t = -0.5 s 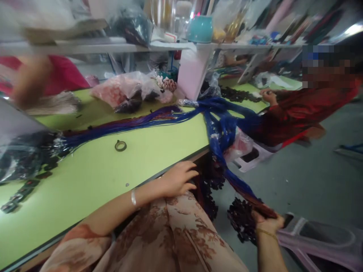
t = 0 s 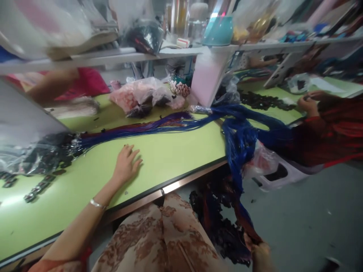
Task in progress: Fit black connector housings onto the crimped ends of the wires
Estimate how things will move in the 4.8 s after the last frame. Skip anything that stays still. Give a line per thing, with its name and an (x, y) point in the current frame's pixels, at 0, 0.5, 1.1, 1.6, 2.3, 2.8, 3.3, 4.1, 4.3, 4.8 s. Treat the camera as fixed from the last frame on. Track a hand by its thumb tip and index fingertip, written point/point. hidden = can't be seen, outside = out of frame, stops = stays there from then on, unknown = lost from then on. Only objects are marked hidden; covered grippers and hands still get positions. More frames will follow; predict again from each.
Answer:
blue wire bundle: (153, 131) (153, 131) (153, 131) (162, 130) (160, 138) (155, 138) (144, 139) (136, 140) (135, 140) (133, 145)
purple wire bundle: (147, 126) (147, 126) (147, 126) (147, 126) (147, 126) (147, 126) (147, 126) (143, 138) (143, 140) (144, 145)
brown wire bundle: (133, 126) (133, 126) (133, 126) (133, 126) (133, 126) (133, 126) (138, 131) (141, 135) (141, 138) (141, 141)
black tape roll: (126, 154) (129, 153) (130, 157) (133, 164) stops
left hand: (141, 160)/(140, 152) (134, 158)/(132, 151) (130, 157)/(129, 148) (123, 142)/(119, 135) (112, 148)/(106, 143) (107, 148)/(103, 145) (107, 153)/(106, 158) (106, 162)/(104, 156) (106, 168)/(108, 164) (111, 176)/(113, 170)

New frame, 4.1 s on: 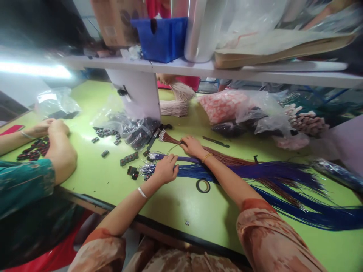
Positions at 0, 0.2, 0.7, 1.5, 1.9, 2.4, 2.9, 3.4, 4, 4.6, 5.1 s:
blue wire bundle: (252, 192) (257, 195) (254, 202) (258, 213) (262, 220) (264, 227) (269, 244) (258, 234) stops
purple wire bundle: (238, 172) (237, 175) (234, 181) (237, 184) (239, 186) (238, 185) (238, 185) (238, 185) (235, 188) (236, 191) (236, 191)
brown wire bundle: (227, 159) (225, 164) (225, 167) (228, 170) (228, 170) (228, 170) (228, 170) (228, 170) (227, 170) (217, 166) (218, 167)
black tape roll: (203, 185) (203, 185) (203, 185) (203, 185) (203, 185) (203, 185) (203, 185) (213, 210) (203, 202) (194, 150) (194, 150)
thin metal knife: (216, 141) (216, 141) (216, 141) (216, 141) (216, 141) (216, 141) (216, 141) (216, 141) (216, 141) (207, 137) (201, 142)
left hand: (178, 166)/(178, 157) (177, 172)/(178, 168) (178, 184)/(180, 176) (177, 194)/(175, 182) (180, 189)/(180, 180) (172, 191)/(170, 177) (149, 186)/(159, 171) (165, 190)/(167, 175) (180, 169)/(180, 158) (174, 165)/(181, 164) (172, 161)/(175, 160)
right hand: (181, 145)/(182, 142) (181, 151)/(183, 149) (172, 149)/(177, 148) (185, 171)/(187, 168) (191, 178)/(187, 171) (193, 190)/(196, 188) (200, 193)/(204, 193) (205, 216)/(208, 204) (210, 215)/(200, 213) (210, 143)/(209, 140) (209, 148)/(208, 146)

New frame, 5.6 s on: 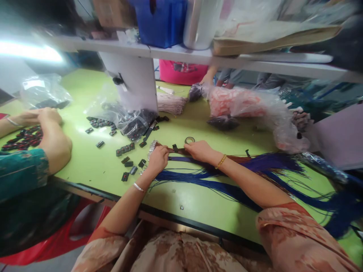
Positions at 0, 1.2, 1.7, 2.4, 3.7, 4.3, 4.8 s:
purple wire bundle: (227, 166) (227, 166) (227, 166) (227, 166) (227, 166) (238, 188) (269, 194)
thin metal knife: (181, 149) (181, 152) (180, 152) (182, 150) (203, 140) (212, 144) (212, 144)
left hand: (168, 153)/(170, 154) (166, 158)/(173, 152) (166, 156)/(172, 152) (165, 157)/(171, 157) (167, 162)/(168, 163) (169, 161)/(169, 155) (178, 152)/(176, 145)
right hand: (188, 151)/(187, 150) (194, 154)/(190, 152) (190, 157)/(187, 154) (192, 159)/(188, 156) (203, 144)/(203, 142) (175, 154)/(176, 152) (180, 147)/(179, 149)

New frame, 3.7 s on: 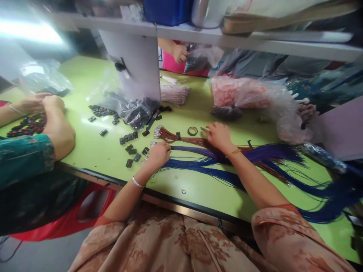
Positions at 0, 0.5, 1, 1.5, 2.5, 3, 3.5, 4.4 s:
purple wire bundle: (221, 156) (242, 165) (268, 165) (270, 162) (252, 160) (253, 160) (253, 159) (248, 159)
thin metal knife: (205, 129) (213, 133) stops
left hand: (170, 149)/(170, 151) (172, 149)/(172, 143) (181, 140)/(179, 133) (185, 137)/(184, 129) (184, 136)/(184, 139) (185, 135)/(186, 133) (185, 134)/(187, 134) (182, 136)/(181, 138)
right hand: (205, 132)/(205, 132) (178, 143)/(178, 140) (182, 135)/(182, 137) (184, 132)/(184, 134) (185, 133)/(185, 136) (186, 132)/(186, 135) (186, 133)/(186, 136) (185, 136)/(184, 137)

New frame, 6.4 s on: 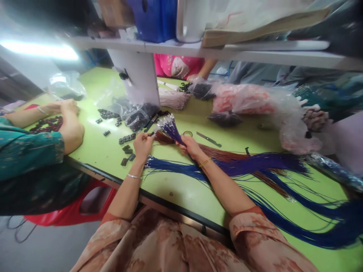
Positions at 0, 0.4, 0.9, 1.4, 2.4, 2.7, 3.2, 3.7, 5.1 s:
brown wire bundle: (221, 155) (221, 155) (222, 155) (221, 154) (225, 155) (221, 155) (218, 155) (208, 153) (208, 153)
black tape tie: hidden (173, 139) (174, 138) (177, 133) (171, 140) (171, 146) (163, 150) hidden (203, 212)
left hand: (151, 138)/(150, 138) (136, 145)/(138, 141) (171, 144)/(171, 142) (174, 137)/(175, 138) (166, 144)/(168, 144) (167, 151)/(169, 152) (162, 148)/(160, 149) (165, 166)/(169, 160) (200, 212)/(200, 216)
right hand: (179, 135)/(176, 144) (166, 153)/(170, 154) (177, 141)/(180, 140) (178, 139)/(180, 139) (188, 125)/(185, 135) (177, 141)/(179, 141) (168, 146)/(165, 137) (166, 160)/(163, 157) (203, 213)/(203, 209)

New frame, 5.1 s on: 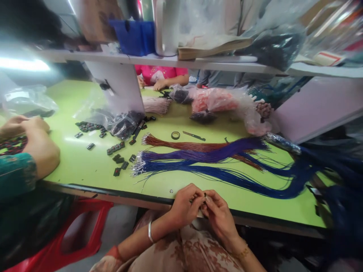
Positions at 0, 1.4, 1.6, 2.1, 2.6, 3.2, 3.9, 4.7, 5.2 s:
blue wire bundle: (227, 176) (227, 176) (227, 176) (231, 175) (220, 172) (221, 172) (221, 173) (239, 180) (218, 178)
left hand: (202, 197)/(202, 200) (167, 179)/(171, 169) (165, 174)/(168, 164) (169, 174)/(173, 165) (166, 177)/(169, 168) (163, 181)/(161, 170) (157, 174)/(147, 166) (164, 168)/(166, 162) (156, 174)/(156, 166)
right hand: (205, 197)/(204, 195) (269, 228)/(273, 232) (215, 179)/(210, 175) (190, 158)/(189, 154) (171, 160)/(172, 153) (163, 153)/(166, 150) (181, 175)/(188, 166) (198, 175)/(208, 169) (166, 160)/(166, 155)

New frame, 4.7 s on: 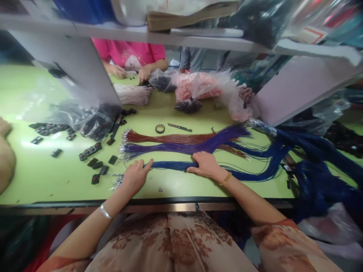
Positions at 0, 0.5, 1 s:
blue wire bundle: (227, 172) (198, 184) (191, 184)
left hand: (150, 169)/(152, 161) (142, 177)/(141, 167) (143, 175)/(142, 166)
right hand: (187, 171)/(196, 162) (151, 160)/(151, 154) (140, 148)/(143, 144)

